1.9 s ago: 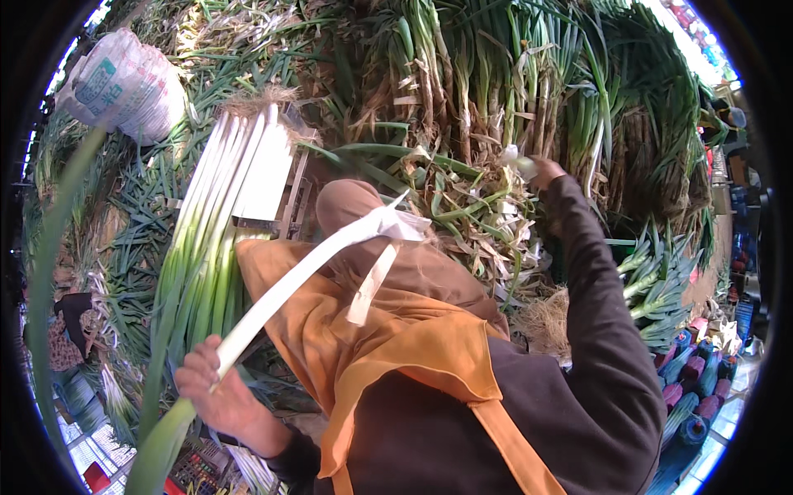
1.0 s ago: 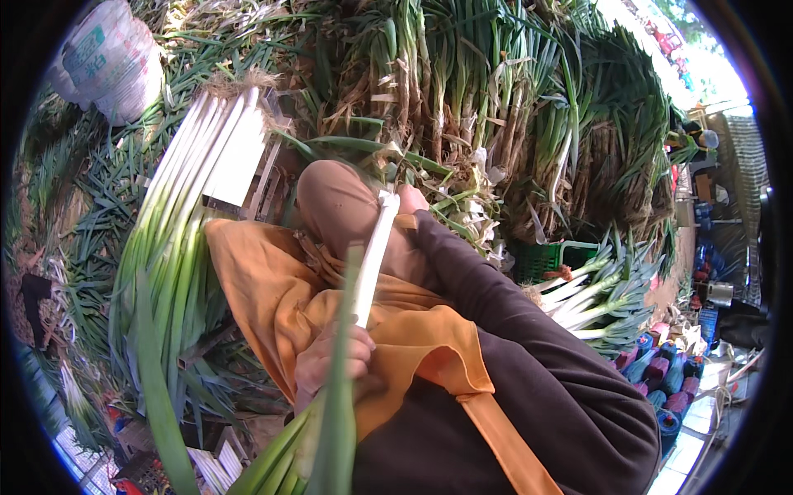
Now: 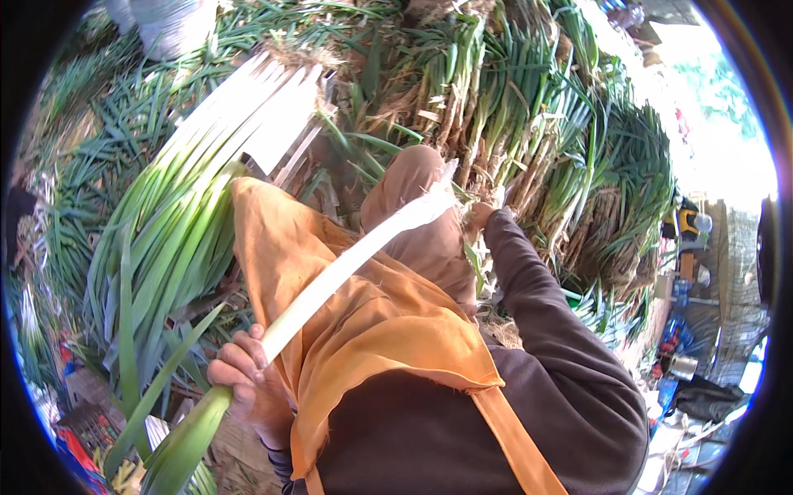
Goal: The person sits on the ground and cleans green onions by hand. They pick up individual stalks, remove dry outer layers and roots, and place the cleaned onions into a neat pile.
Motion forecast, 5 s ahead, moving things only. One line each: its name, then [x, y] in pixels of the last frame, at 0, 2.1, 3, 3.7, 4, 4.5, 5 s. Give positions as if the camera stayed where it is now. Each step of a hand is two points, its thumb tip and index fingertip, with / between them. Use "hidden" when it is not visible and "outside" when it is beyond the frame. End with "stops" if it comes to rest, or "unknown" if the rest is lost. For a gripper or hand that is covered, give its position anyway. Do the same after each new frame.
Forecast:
long green onion with white stalk: [291, 322] [431, 327] [387, 323] [392, 356] [319, 301] [304, 277] [185, 216]
left hand: [244, 394]/[250, 385] [402, 385]/[393, 382] [387, 396]/[368, 384] [323, 364]/[308, 367] [274, 273]/[290, 278] [142, 342]/[141, 296] [72, 389]/[87, 369]
right hand: [459, 215]/[459, 210] [452, 179]/[452, 179] [438, 228]/[433, 220] [499, 204]/[502, 195] [424, 240]/[408, 214] [435, 271]/[425, 255] [288, 182]/[282, 173]

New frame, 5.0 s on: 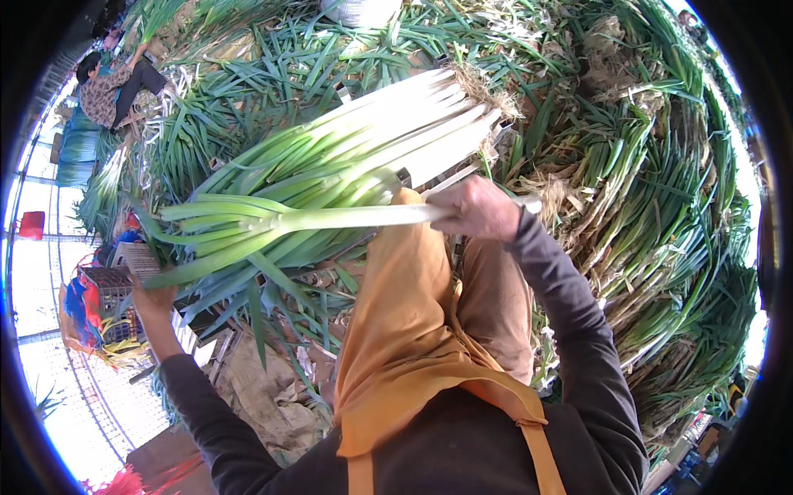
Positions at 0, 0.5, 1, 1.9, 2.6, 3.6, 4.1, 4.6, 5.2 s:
long green onion with white stalk: [335, 218] [364, 148] [361, 148] [375, 149] [376, 144] [376, 144] hidden hidden hidden
left hand: [126, 272]/[151, 263] [324, 193]/[322, 153] [217, 274]/[212, 229] [336, 172]/[327, 163] [277, 232]/[265, 182] [352, 168]/[336, 152] [338, 164]/[326, 159] [334, 165]/[324, 161] [346, 159]/[335, 144]
right hand: [439, 225]/[437, 214] [431, 140]/[429, 135] [429, 135]/[418, 126] [428, 135]/[421, 127] [428, 130]/[427, 124] [427, 128]/[426, 125] [442, 114]/[440, 110] [575, 275]/[580, 279] [572, 296]/[570, 296]

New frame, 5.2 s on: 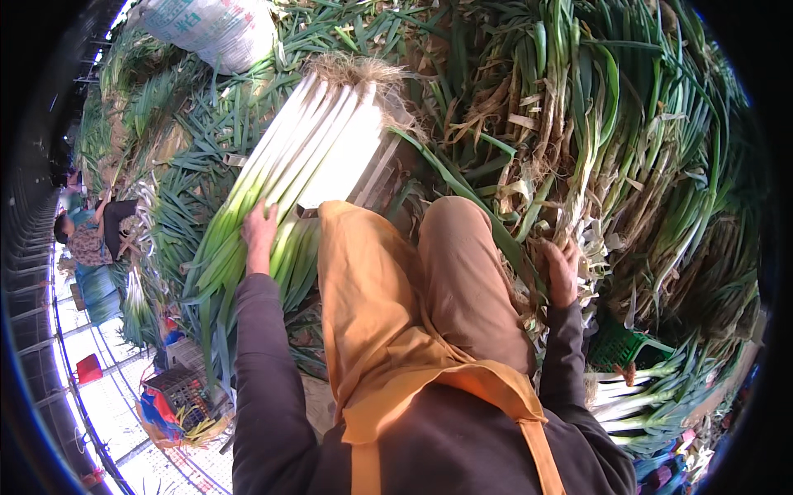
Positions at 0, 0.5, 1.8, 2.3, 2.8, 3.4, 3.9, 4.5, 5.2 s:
thick green onion with broad leaves: [585, 161] [580, 202] [552, 173] [561, 209] [576, 202] [536, 282] [568, 346] [601, 246] [551, 263]
left hand: [274, 208]/[261, 199] [292, 218]/[269, 196] [289, 254]/[259, 227] [285, 239]/[260, 217] [281, 233]/[256, 216] [516, 192]/[509, 142] [517, 142]/[527, 101] [552, 161]/[544, 161] [492, 181]/[475, 202]
right hand: [547, 241]/[547, 241] [533, 288]/[532, 291] [327, 105]/[321, 98] [553, 223]/[572, 216] [559, 230]/[559, 227] [534, 258]/[529, 256] [567, 243]/[549, 211] [511, 292]/[518, 273] [523, 292]/[540, 288]

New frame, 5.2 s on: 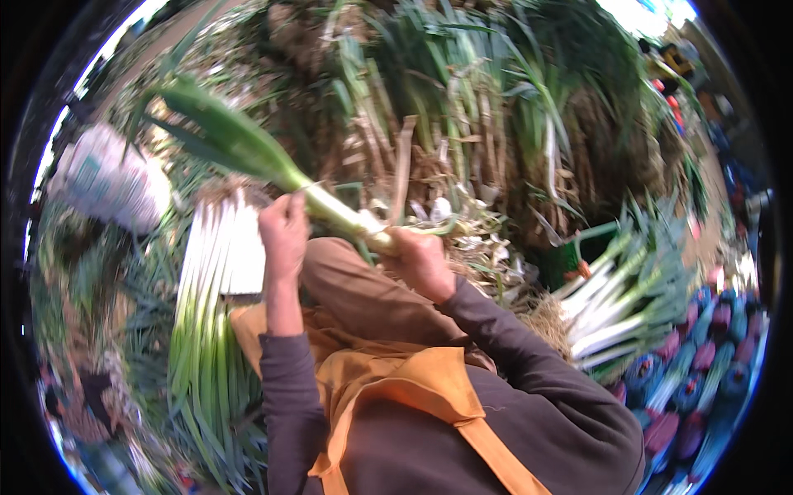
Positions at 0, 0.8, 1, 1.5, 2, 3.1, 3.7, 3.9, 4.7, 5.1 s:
thick green onion with broad leaves: [310, 193] [266, 231] [240, 253] [169, 253] [172, 255] [195, 330] [201, 324] [186, 306] [246, 234] [280, 225]
left hand: [299, 193]/[301, 213] [245, 202]/[256, 210] [233, 231]/[244, 248] [138, 228]/[149, 233] [170, 219]/[177, 229] [186, 337]/[189, 311] [180, 336]/[178, 304] [173, 316]/[180, 273] [310, 236]/[330, 233] [373, 285]/[375, 280]
right hand: [384, 256]/[392, 244] [357, 210]/[366, 215] [427, 215]/[434, 218] [454, 256]/[450, 221] [477, 254]/[476, 253] [334, 260]/[321, 253] [398, 227]/[385, 211] [325, 290]/[308, 268] [371, 310]/[360, 300] [377, 313]/[372, 305]

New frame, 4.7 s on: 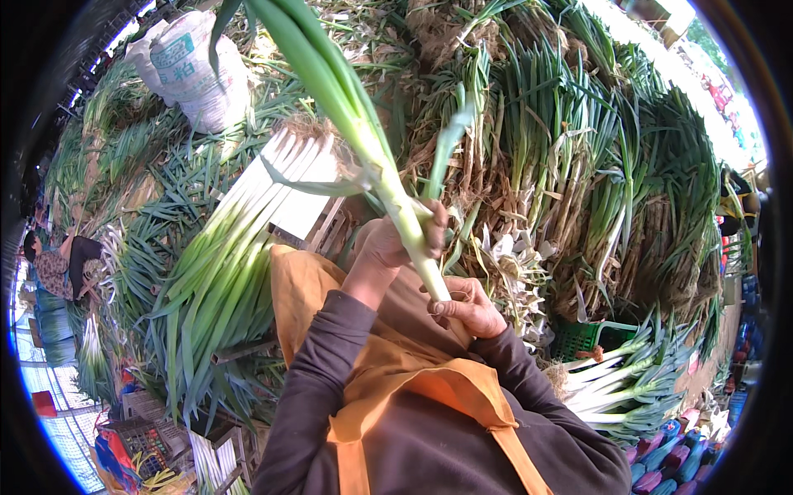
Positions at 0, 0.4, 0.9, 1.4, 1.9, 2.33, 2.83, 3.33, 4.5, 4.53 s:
thick green onion with broad leaves: [387, 183] [393, 191] [343, 220] [355, 204] [292, 188] [257, 212] [259, 280] [255, 275] [249, 226] [246, 229]
left hand: [417, 214]/[436, 221] [432, 285]/[433, 281] [324, 230]/[322, 211] [355, 199]/[368, 157] [289, 148]/[276, 137] [204, 178]/[206, 202] [240, 279]/[245, 269] [249, 296]/[238, 265] [231, 251]/[222, 239] [232, 252]/[222, 240]
right hand: [437, 307]/[426, 294] [435, 313]/[430, 303] [434, 302]/[435, 285] [437, 274]/[426, 262] [496, 271]/[497, 272] [527, 278]/[526, 275] [371, 234]/[354, 226] [357, 203]/[341, 197] [284, 197]/[274, 191] [284, 197]/[275, 192]

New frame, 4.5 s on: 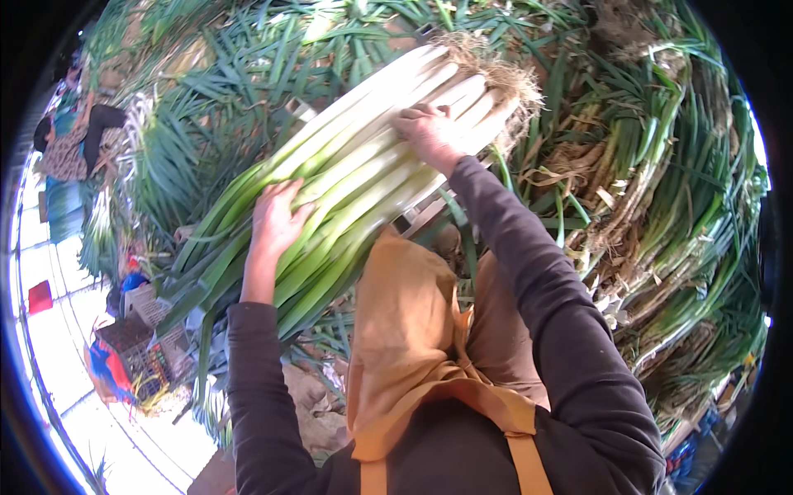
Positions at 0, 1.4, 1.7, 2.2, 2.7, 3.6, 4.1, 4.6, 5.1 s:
thick green onion with broad leaves: [337, 171] [315, 160] [310, 179] [321, 184] [322, 182] [328, 178] [317, 177] [312, 173] [316, 179]
left hand: [309, 205]/[297, 180] [245, 194]/[250, 161] [274, 216]/[277, 188] [290, 221]/[292, 202] [320, 236]/[289, 197] [324, 231]/[292, 198] [328, 236]/[308, 208] [295, 199]/[287, 157] [287, 214]/[283, 173]
right hand: [408, 143]/[395, 129] [353, 195]/[338, 186] [356, 196]/[336, 185] [362, 191]/[352, 172] [358, 189]/[348, 173] [375, 149]/[371, 140] [350, 163]/[344, 154] [341, 166]/[336, 156] [346, 180]/[335, 159]

